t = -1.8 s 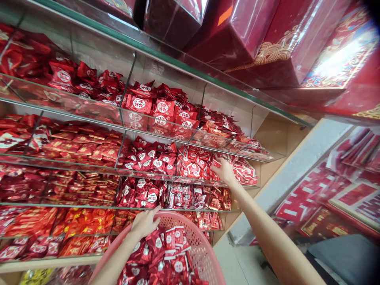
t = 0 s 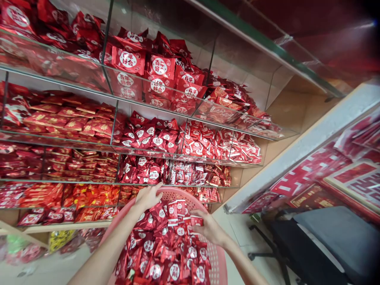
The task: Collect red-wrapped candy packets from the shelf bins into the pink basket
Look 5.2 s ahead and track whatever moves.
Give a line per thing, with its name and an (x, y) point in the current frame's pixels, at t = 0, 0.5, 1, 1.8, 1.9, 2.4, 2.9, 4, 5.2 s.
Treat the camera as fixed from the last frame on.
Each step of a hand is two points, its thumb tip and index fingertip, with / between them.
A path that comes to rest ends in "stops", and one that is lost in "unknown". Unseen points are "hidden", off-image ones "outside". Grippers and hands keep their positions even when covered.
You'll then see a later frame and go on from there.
pink plastic basket: (165, 241) (165, 240) (165, 240) (165, 229) (165, 228) (165, 228) (164, 226) stops
handful of red candy packets: (197, 221) (187, 222) (194, 222) hidden hidden hidden hidden hidden hidden
handful of red candy packets: hidden hidden hidden hidden hidden (213, 148) (211, 148) (209, 149) (202, 146)
right hand: (193, 227)/(190, 213) (184, 228)/(180, 221) (197, 222)/(192, 217) (217, 152)/(216, 146) (218, 153)/(215, 147) (215, 154)/(211, 145) (213, 154)/(208, 141) (205, 157)/(209, 149) (195, 150)/(197, 151)

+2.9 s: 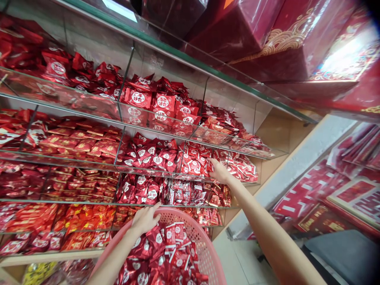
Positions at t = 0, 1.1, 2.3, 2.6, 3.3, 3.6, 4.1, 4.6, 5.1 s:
pink plastic basket: (162, 253) (161, 251) (161, 251) (162, 251) (162, 260) (163, 273) (161, 276) stops
handful of red candy packets: (210, 166) (207, 167) (200, 165) (195, 164) (193, 167) (203, 166) (196, 247) (193, 247) (190, 231)
right hand: (211, 172)/(206, 159) (204, 175)/(207, 167) (194, 169)/(195, 170) (191, 168)/(194, 169) (191, 175)/(192, 164) (198, 172)/(199, 166) (191, 254)/(190, 241) (191, 253)/(189, 238) (188, 233)/(192, 227)

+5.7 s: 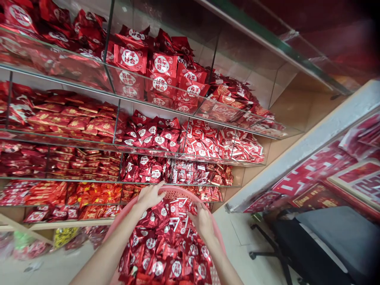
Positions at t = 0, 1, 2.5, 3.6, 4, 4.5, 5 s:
pink plastic basket: (166, 240) (166, 236) (165, 223) stops
handful of red candy packets: hidden hidden hidden (205, 139) (203, 146) (199, 146) (198, 145)
right hand: (191, 211)/(194, 204) (199, 209)/(199, 205) (201, 152)/(194, 139) (204, 145)/(206, 139) (202, 155)/(203, 147) (197, 155)/(199, 147) (195, 150)/(198, 149)

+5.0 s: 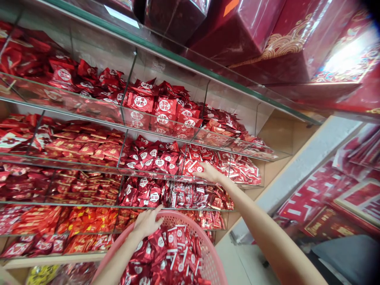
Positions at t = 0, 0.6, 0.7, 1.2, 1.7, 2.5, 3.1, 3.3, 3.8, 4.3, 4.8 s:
pink plastic basket: (163, 256) (163, 260) (164, 265) (163, 275) (164, 275) (163, 274) (164, 276) (164, 276) (164, 276) (164, 265) (162, 251)
handful of red candy packets: (197, 168) (210, 163) (214, 169) (188, 232) (182, 237) (182, 230) (178, 252) (175, 260) (175, 267) (178, 265) (178, 263)
right hand: (194, 173)/(197, 171) (208, 168)/(209, 166) (211, 175)/(211, 173) (187, 236)/(183, 234) (181, 240)/(183, 245) (184, 227)/(186, 223) (175, 254)/(176, 242) (177, 253)/(175, 246) (184, 252)/(186, 235) (191, 208)/(190, 199) (195, 165)/(192, 151)

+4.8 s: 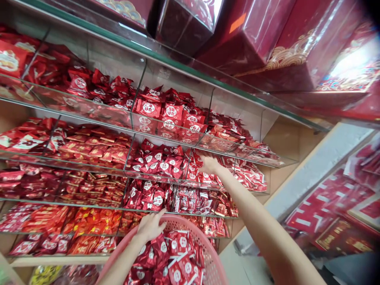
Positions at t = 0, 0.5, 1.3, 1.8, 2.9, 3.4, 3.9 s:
pink plastic basket: (165, 256) (165, 253) (165, 250) (165, 251) (165, 250) (164, 244) (164, 243)
right hand: (199, 169)/(197, 155) (197, 166)/(194, 155) (197, 164)/(198, 164) (195, 178)/(199, 166) (203, 166)/(201, 168) (190, 160)/(187, 152) (193, 164)/(187, 153)

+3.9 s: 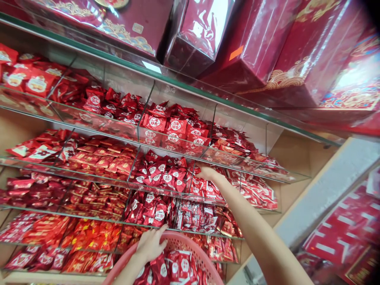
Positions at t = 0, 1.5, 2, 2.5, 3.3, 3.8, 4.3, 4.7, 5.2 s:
pink plastic basket: (164, 264) (166, 264) (165, 263) (165, 264) (166, 263) (166, 264) (165, 266) outside outside
handful of red candy packets: hidden (199, 166) (200, 169) (199, 173) (198, 168) (199, 168) (201, 167) (211, 174) (203, 261)
right hand: (197, 176)/(192, 165) (197, 168)/(199, 171) (198, 174)/(198, 168) (201, 179)/(195, 168) (195, 172)/(197, 170) (196, 174)/(197, 169) (198, 170)/(199, 168) (207, 180)/(206, 176) (200, 269)/(198, 255)

